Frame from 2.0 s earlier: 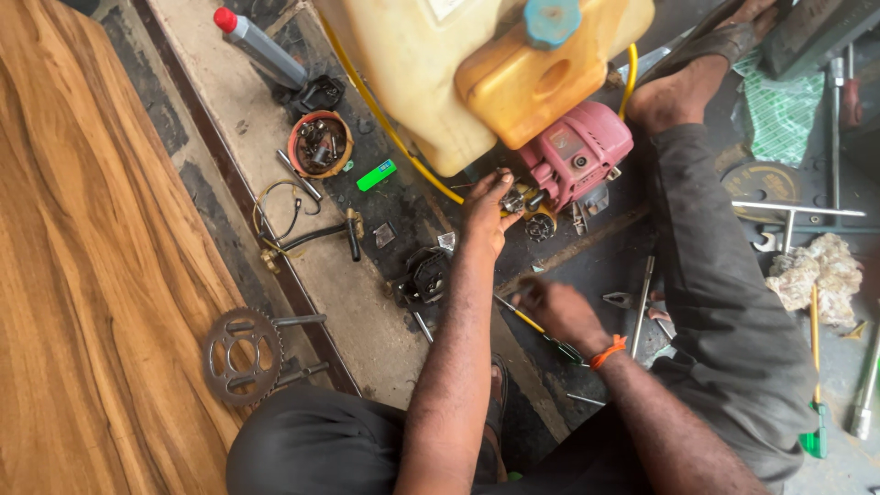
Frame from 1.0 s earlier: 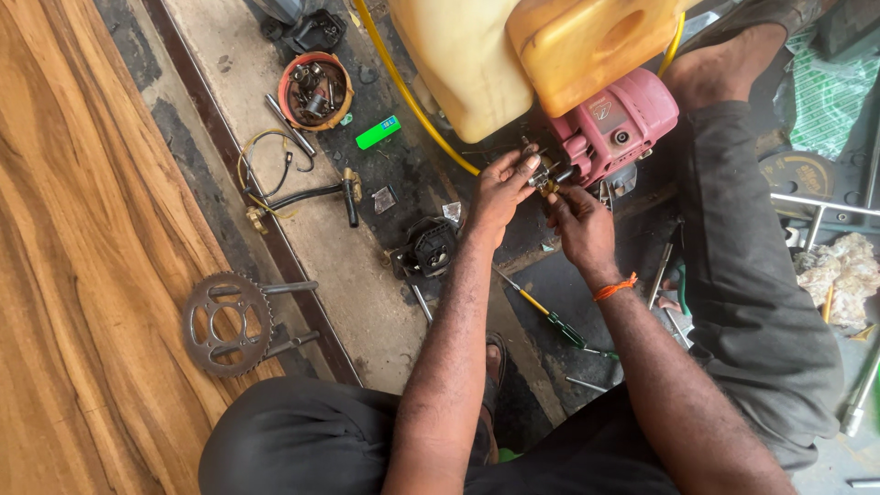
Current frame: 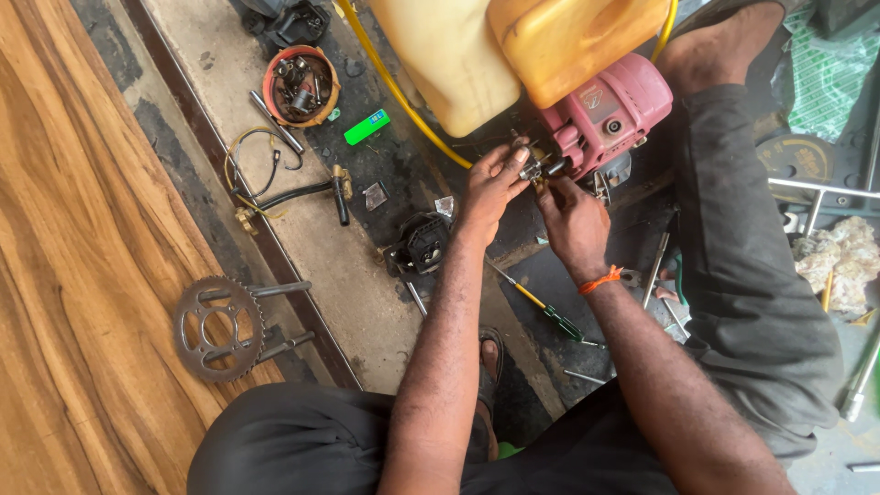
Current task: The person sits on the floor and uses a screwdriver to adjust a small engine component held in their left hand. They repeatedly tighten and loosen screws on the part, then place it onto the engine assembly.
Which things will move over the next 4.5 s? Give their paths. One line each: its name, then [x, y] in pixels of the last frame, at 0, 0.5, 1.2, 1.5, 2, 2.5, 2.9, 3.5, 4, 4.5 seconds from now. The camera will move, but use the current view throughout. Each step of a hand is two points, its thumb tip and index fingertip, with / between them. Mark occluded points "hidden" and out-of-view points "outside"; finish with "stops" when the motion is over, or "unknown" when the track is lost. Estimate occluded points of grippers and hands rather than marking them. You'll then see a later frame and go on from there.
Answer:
right hand: [538, 191]/[547, 186] [539, 190]/[545, 189] [539, 189]/[547, 185] [538, 184]/[547, 185] [541, 187]/[547, 184] [539, 186]/[545, 181] [538, 191]/[542, 182] [541, 187]/[541, 177] [539, 183]/[542, 180] [541, 218]/[562, 192]

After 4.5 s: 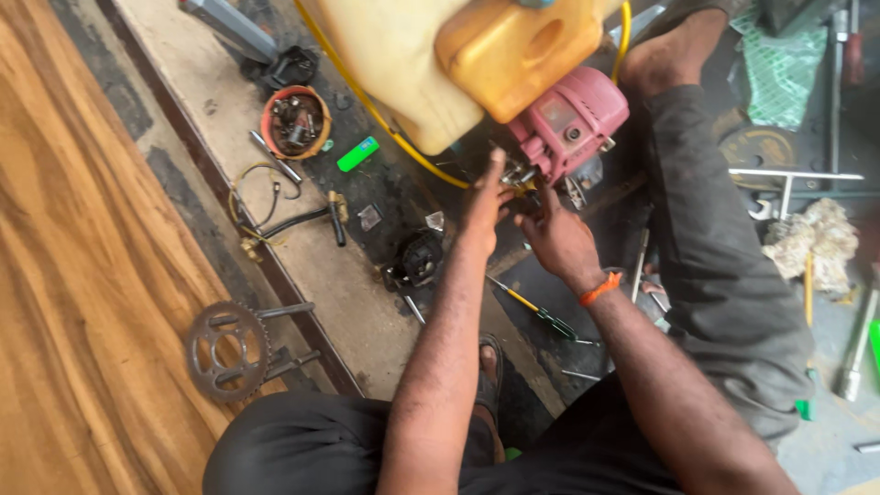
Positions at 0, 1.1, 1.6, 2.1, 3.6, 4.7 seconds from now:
right hand: [520, 222]/[538, 196] [529, 301]/[536, 270] stops

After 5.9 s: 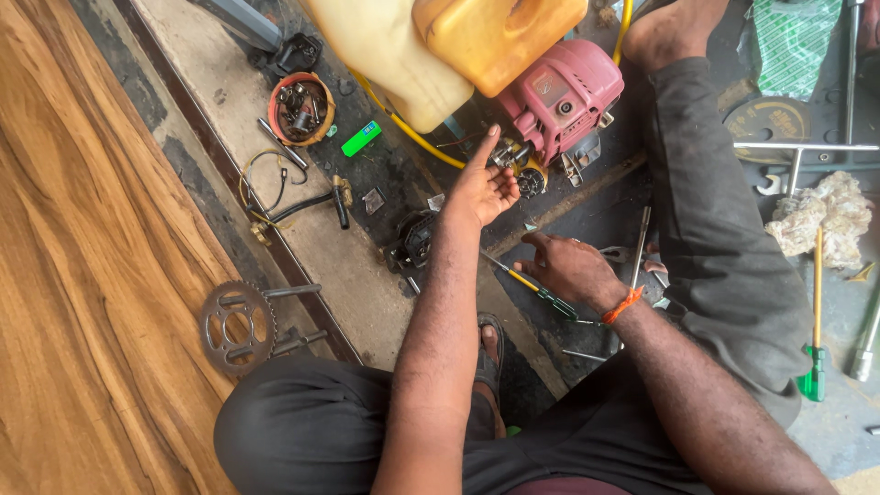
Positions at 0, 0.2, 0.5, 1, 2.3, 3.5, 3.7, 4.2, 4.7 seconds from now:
left hand: [492, 133]/[504, 169] [491, 133]/[505, 169] [491, 137]/[501, 170] [492, 132]/[499, 155] [493, 135]/[500, 158] [494, 133]/[499, 159] [494, 136]/[502, 158] [490, 134]/[495, 159] [485, 135]/[497, 152]
right hand: [515, 268]/[526, 240] [514, 269]/[526, 241] [515, 270]/[527, 241] [516, 271]/[527, 243] [515, 270]/[527, 242] [519, 251]/[527, 227] [520, 192]/[527, 178] [515, 170]/[517, 166] [502, 177]/[509, 169]

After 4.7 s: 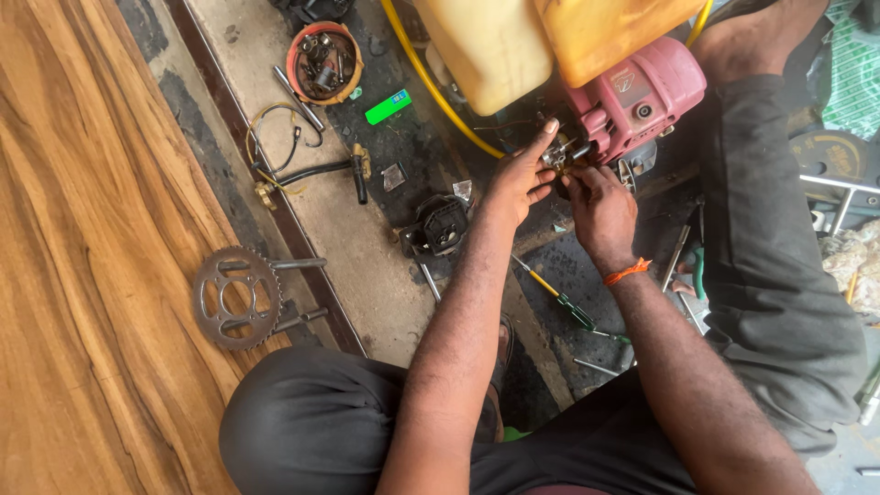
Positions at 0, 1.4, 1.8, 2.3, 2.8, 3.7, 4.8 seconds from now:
small metal carburetor: [558, 154] [556, 160] [549, 162] [552, 156] [549, 176] [528, 210] [607, 198]
yellow tank sprayer with pink engine: [554, 33] [554, 33] [554, 33] [554, 33] [554, 33] [554, 33] [549, 6]
left hand: [549, 129]/[552, 148] [552, 123]/[540, 138] [547, 127]/[551, 148] [546, 131]/[544, 144] [539, 145]/[545, 157] [514, 192]/[512, 190] outside
right hand: [564, 179]/[572, 171] [566, 188]/[568, 177] [568, 184]/[572, 174] [565, 186]/[573, 176] [562, 187]/[573, 171] [526, 213]/[544, 192] [589, 215]/[600, 181]

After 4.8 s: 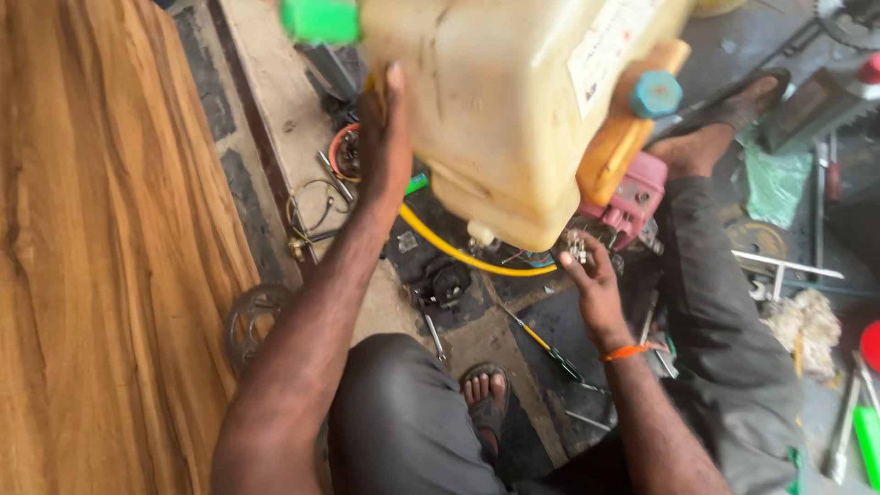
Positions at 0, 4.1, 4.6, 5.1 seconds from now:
small metal carburetor: [577, 249] [614, 206] [572, 299] hidden
right hand: [565, 261]/[572, 237] [604, 203]/[610, 197] [580, 290]/[578, 293] [599, 273]/[616, 248]

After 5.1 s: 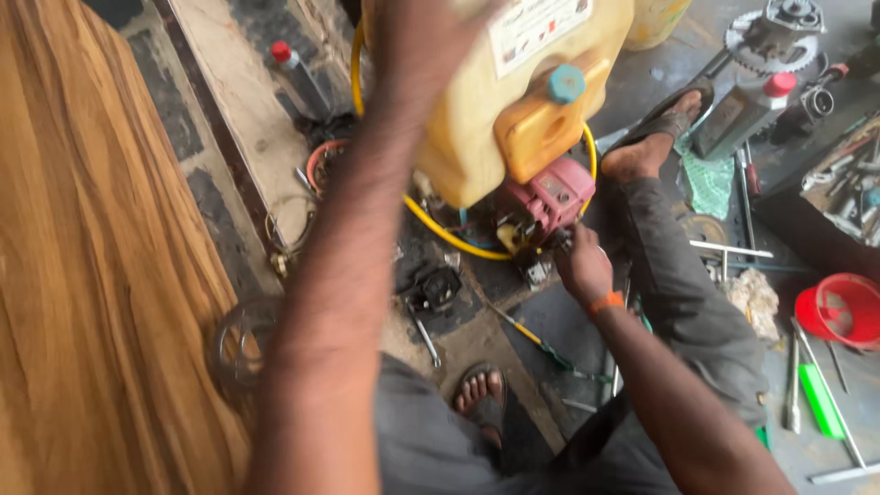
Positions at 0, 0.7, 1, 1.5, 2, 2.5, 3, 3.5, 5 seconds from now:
starter cord pull handle: [565, 239] [582, 291] [568, 241] [564, 237] [561, 233] [558, 229] [574, 244] [592, 259] [554, 238]
left hand: [500, 9]/outside [535, 5]/outside [530, 13]/outside [527, 21]/outside [518, 22]/outside [507, 16]/outside [504, 37]/[437, 5] [492, 14]/outside [494, 15]/outside
right hand: [557, 253]/[571, 229] [583, 257]/[577, 280] [584, 218]/[571, 237] [617, 229]/[585, 258] [622, 224]/[585, 244] [585, 200]/[551, 220] [706, 309]/[678, 313] [597, 218]/[565, 239] [587, 191]/[541, 211]

